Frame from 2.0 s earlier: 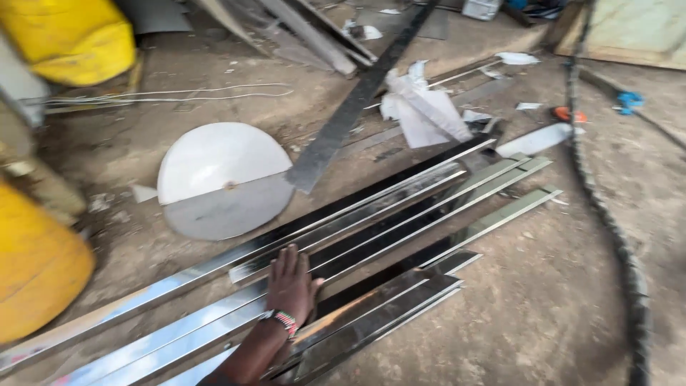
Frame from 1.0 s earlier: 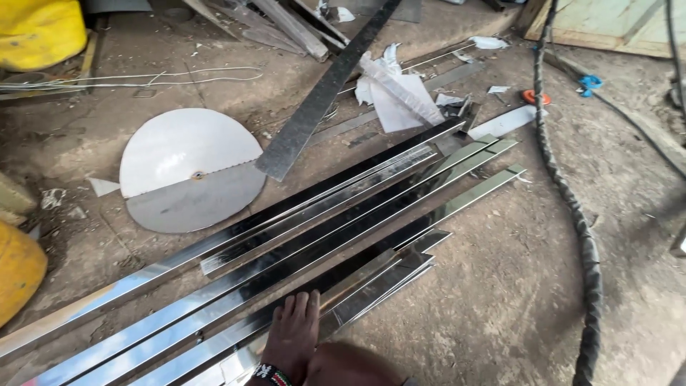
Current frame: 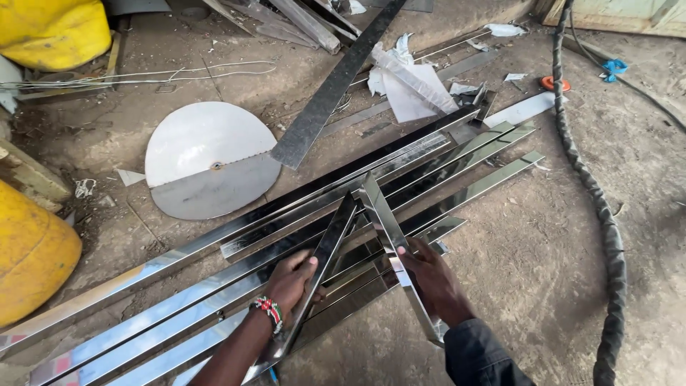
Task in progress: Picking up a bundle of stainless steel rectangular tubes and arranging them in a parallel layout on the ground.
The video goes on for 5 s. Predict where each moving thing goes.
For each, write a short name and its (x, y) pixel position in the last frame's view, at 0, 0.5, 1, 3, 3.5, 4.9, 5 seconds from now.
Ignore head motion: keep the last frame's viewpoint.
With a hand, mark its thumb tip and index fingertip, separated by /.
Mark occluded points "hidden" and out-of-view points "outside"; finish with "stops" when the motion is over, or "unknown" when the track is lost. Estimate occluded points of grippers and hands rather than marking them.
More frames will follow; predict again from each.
short mitred steel tube: (311, 281) (290, 254) (298, 246) (295, 252) stops
short mitred steel tube: (401, 257) (395, 241) (433, 229) (495, 242) (516, 310) (533, 364) (535, 374)
medium mitred steel tube: (332, 306) (332, 306) (332, 306) (364, 268) (349, 366) (455, 383) (452, 378)
medium mitred steel tube: (338, 284) (338, 284) (338, 284) (345, 261) (330, 343) (331, 325) (331, 325)
long polished steel tube: (281, 297) (281, 297) (281, 297) (309, 265) (305, 310) (291, 297) (291, 297)
left hand: (318, 260)/(320, 258) (288, 268)/(284, 239) (302, 255)/(301, 231) (319, 297)/(321, 279) (330, 335)/(339, 308) (455, 372)/(436, 378) (451, 359)/(440, 376)
right hand: (391, 254)/(394, 246) (396, 282)/(415, 279) (424, 266)/(437, 267) (488, 261)/(505, 264) (511, 300)/(505, 298) (483, 322)/(504, 289) (484, 326)/(505, 298)

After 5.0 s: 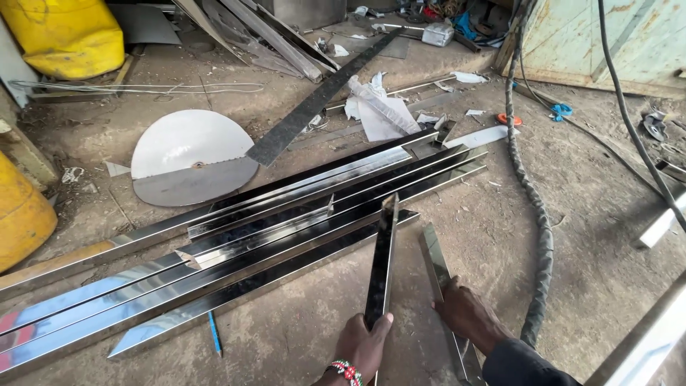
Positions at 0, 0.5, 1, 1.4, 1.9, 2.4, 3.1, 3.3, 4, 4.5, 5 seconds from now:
short mitred steel tube: (448, 300) (444, 292) (444, 275) (444, 275) (444, 275) (444, 275) (444, 275) (444, 275) (444, 275) hidden hidden
medium mitred steel tube: (376, 306) (366, 307) (371, 312) (389, 300) (406, 243) (399, 231) (403, 232) (407, 236) stops
medium mitred steel tube: (279, 274) (279, 274) (279, 274) (279, 274) (277, 276) (281, 274) (284, 268) stops
left hand: (389, 314)/(381, 334) (385, 313)/(372, 333) (387, 314)/(377, 329) (373, 302)/(377, 321) (280, 288)/(284, 258) (283, 280)/(283, 261) (281, 276)/(288, 257) stops
right hand: (432, 304)/(453, 280) (435, 305)/(449, 286) (409, 292)/(425, 278) (386, 326)/(406, 320) (384, 226)/(396, 220) (393, 242)/(399, 216) (396, 244)/(401, 214) (396, 248)/(403, 214) stops

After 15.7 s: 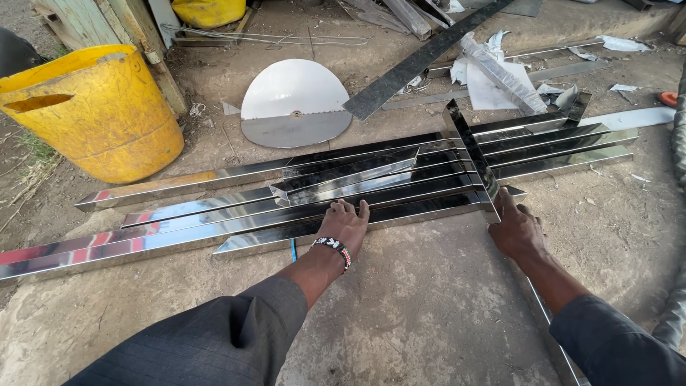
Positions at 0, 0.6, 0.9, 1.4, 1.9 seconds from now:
left hand: (350, 232)/(363, 205) (361, 223)/(359, 200) (355, 220)/(360, 200) (350, 220)/(361, 200) (338, 232)/(361, 197)
right hand: (491, 226)/(503, 191) (490, 217)/(502, 190) (489, 217)/(502, 188) (488, 229)/(507, 193) (649, 96)/(628, 81)

